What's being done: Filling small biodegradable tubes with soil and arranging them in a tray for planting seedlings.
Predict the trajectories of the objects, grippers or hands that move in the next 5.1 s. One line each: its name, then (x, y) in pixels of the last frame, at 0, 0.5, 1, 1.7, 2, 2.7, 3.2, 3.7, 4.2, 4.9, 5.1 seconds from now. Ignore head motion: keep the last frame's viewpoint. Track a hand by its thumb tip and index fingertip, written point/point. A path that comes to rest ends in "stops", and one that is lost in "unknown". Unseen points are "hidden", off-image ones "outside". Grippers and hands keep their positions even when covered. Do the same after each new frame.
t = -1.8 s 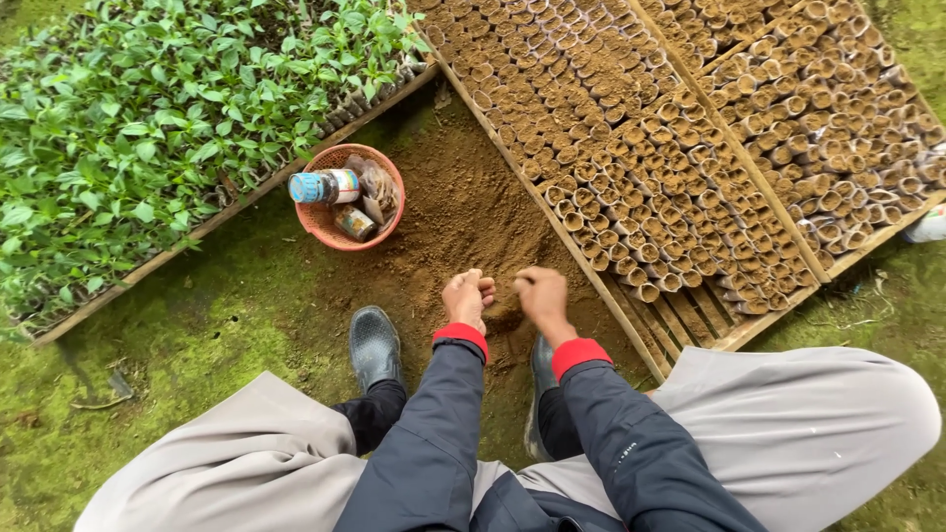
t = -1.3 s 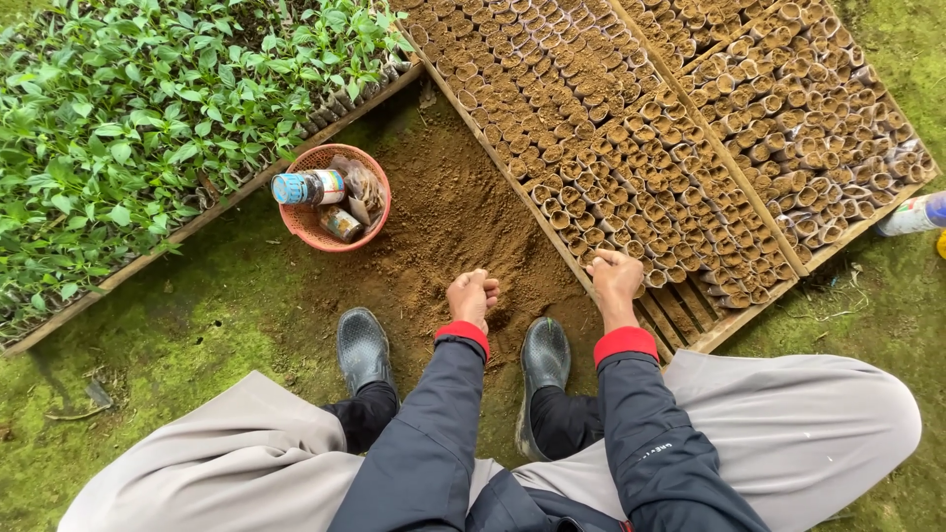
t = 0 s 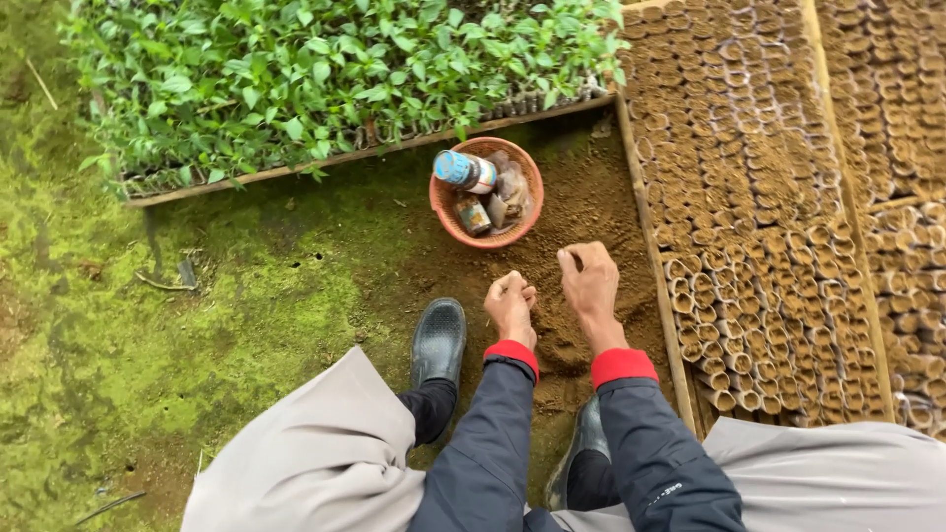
small translucent planting tube: hidden hidden (575, 227) (609, 275) (595, 284) (581, 288) (568, 285) (560, 269) (560, 271) (571, 274) (572, 276)
left hand: (515, 274)/(517, 276) (499, 265)/(500, 265) (552, 262)/(553, 262) (606, 280)/(602, 282) (592, 280)/(591, 288) (584, 298)/(574, 298) (560, 292)/(564, 292) (553, 277)/(555, 275) (553, 278)/(556, 278) (563, 278)/(564, 280) (566, 278)/(565, 279)
right hand: (564, 251)/(564, 252) (508, 204)/(514, 208) (593, 227)/(586, 236) (630, 273)/(618, 284) (619, 279)/(625, 275) (592, 293)/(589, 291) (583, 287)/(589, 281) (562, 319)/(562, 306) (573, 313)/(566, 310) (586, 273)/(581, 267) (588, 276)/(581, 267)

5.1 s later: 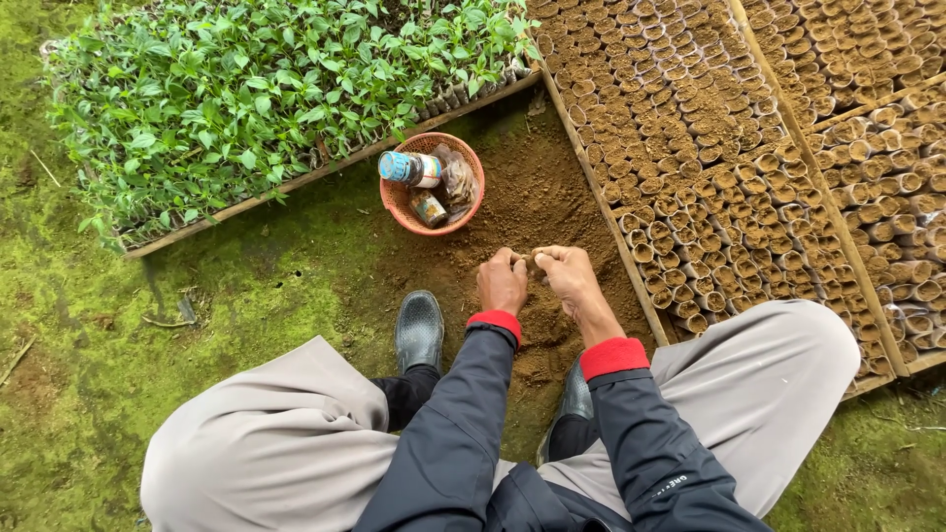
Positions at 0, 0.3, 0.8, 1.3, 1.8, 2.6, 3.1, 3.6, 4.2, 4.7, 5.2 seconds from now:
small translucent planting tube: (526, 262) (531, 263) (530, 268) (522, 277) (522, 276) (519, 286) (516, 271) (514, 267) (527, 264) stops
left hand: (522, 264)/(523, 266) (522, 265)/(524, 266) (532, 272)/(535, 272) (513, 263)/(521, 254) (510, 263)/(513, 260) (512, 272)/(518, 270) (500, 265)/(515, 263) (495, 261)/(510, 258) (507, 256)/(517, 254) (510, 255)/(520, 254) (515, 254)/(527, 253)
right hand: (538, 258)/(532, 251) (541, 260)/(535, 250) (534, 271)/(532, 268) (533, 271)/(533, 275) (533, 267)/(535, 269) (523, 290)/(518, 286) (548, 271)/(550, 267) (543, 302)/(537, 306) (537, 255)/(536, 248) (540, 256)/(536, 250) (532, 263)/(525, 257)

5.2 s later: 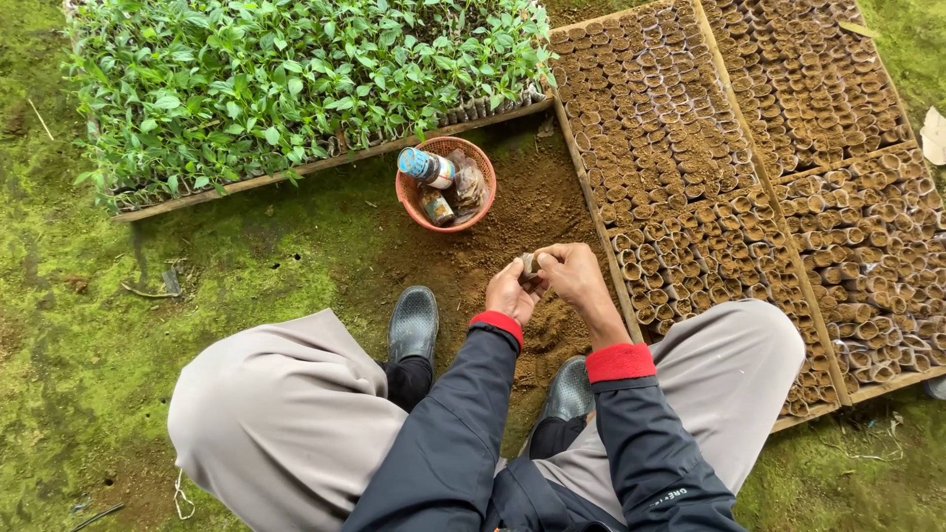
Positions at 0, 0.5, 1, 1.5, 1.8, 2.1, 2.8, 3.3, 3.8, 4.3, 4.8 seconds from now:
small translucent planting tube: (529, 267) (528, 272) (513, 260) (512, 256) (518, 258) (525, 258) (526, 255) (527, 254) (517, 256) (509, 255) (517, 253)
left hand: (515, 258)/(527, 258) (519, 253)/(531, 258) (498, 255)/(515, 251) (495, 249)/(513, 246) (503, 249)/(518, 247) (507, 248)/(520, 247) (513, 248)/(525, 247) (511, 248)/(526, 247) (499, 249)/(515, 247) (492, 250)/(507, 247) (499, 245)/(515, 245)
right hand: (543, 260)/(536, 255) (530, 258)/(540, 245) (525, 287)/(530, 271) (528, 309)/(523, 306) (551, 250)/(553, 245) (542, 245)/(540, 239) (547, 249)/(537, 239) (539, 247)/(540, 236) (548, 246)/(557, 241) (517, 323)/(524, 300) (544, 261)/(549, 251)

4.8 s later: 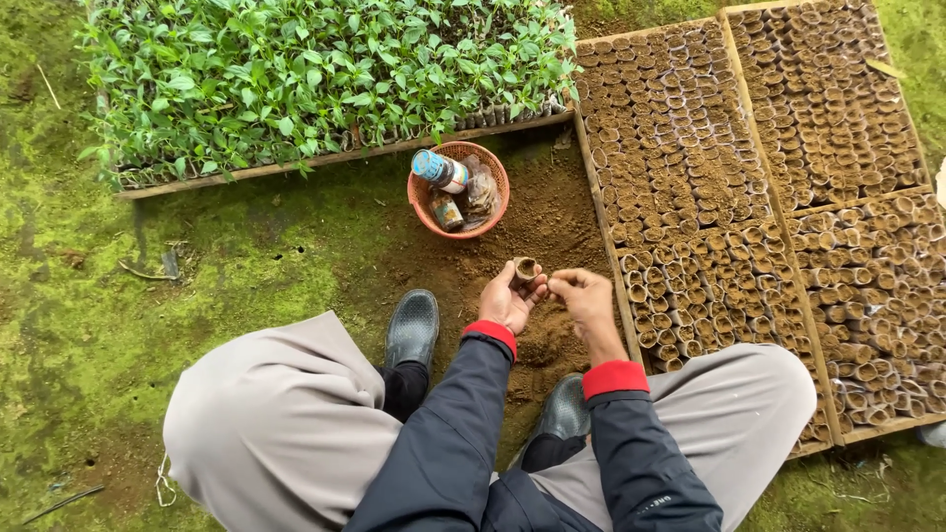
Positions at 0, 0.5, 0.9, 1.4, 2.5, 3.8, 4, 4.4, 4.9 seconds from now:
small translucent planting tube: (525, 270) (533, 271) (538, 273) (538, 274) (519, 277) (648, 335) (688, 366) (682, 373) (677, 366)
left hand: (507, 261)/(524, 262) (517, 259)/(530, 263) (521, 260)/(537, 260) (521, 262)/(538, 264) (501, 268)/(516, 267) (615, 325)/(615, 331) (641, 349)/(631, 354) (653, 366)/(641, 370) (652, 366)/(642, 371)
right hand: (552, 282)/(558, 272) (542, 268)/(533, 260) (547, 266)/(547, 256) (557, 257)/(560, 254) (537, 299)/(537, 291) (654, 335)/(649, 325) (695, 363)/(690, 355) (684, 369)/(676, 365) (675, 361)/(674, 360)

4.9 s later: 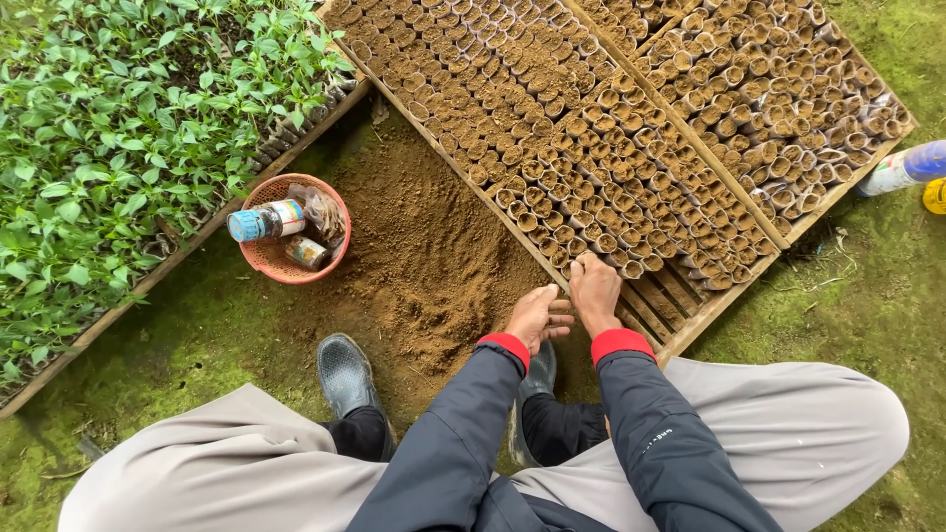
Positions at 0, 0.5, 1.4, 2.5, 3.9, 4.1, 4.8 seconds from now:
small translucent planting tube: hidden hidden hidden (296, 258) (422, 290) (403, 290) (404, 298)
left hand: (553, 284)/(553, 289) (541, 286)/(542, 290) (347, 309)/(348, 308) (298, 301)/(308, 297) (408, 278)/(414, 279) (377, 282)/(385, 279) (385, 286)/(391, 285)
right hand: (575, 263)/(575, 262) (568, 269)/(578, 270) (395, 318)/(395, 309) (292, 262)/(296, 265) (413, 279)/(410, 279) (426, 267)/(423, 266) (398, 306)/(406, 282)

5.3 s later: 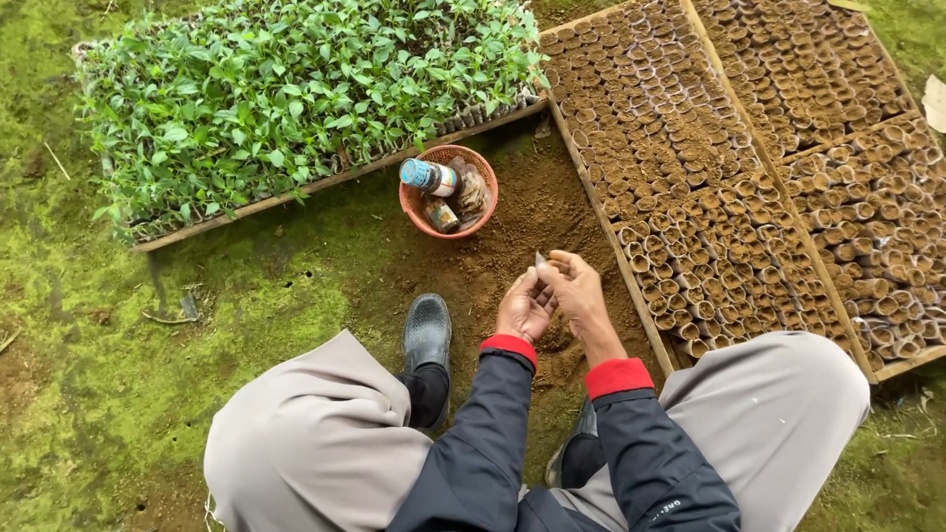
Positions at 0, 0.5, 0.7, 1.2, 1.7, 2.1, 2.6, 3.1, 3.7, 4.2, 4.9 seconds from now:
small translucent planting tube: (542, 267) (552, 249) (552, 249) (549, 247) (545, 258) (535, 279) (543, 282) (542, 284) (550, 273) (548, 275) (540, 272)
left hand: (534, 266)/(534, 272) (510, 284)/(518, 284) (503, 288)/(512, 288) (505, 283)/(516, 285) (516, 271)/(522, 273) (526, 270)/(527, 273) (532, 271)/(533, 275) (530, 277)/(532, 277) (546, 285)/(538, 262) (541, 280)/(541, 280) (530, 280)/(532, 284)
right hand: (535, 266)/(551, 252) (564, 273)/(564, 274) (567, 262)/(569, 256) (560, 252)/(561, 252) (549, 266)/(549, 265) (544, 283)/(543, 279) (559, 284)/(559, 278) (549, 281)/(547, 281) (555, 277)/(554, 275) (556, 276)/(556, 279) (546, 277)/(544, 277)

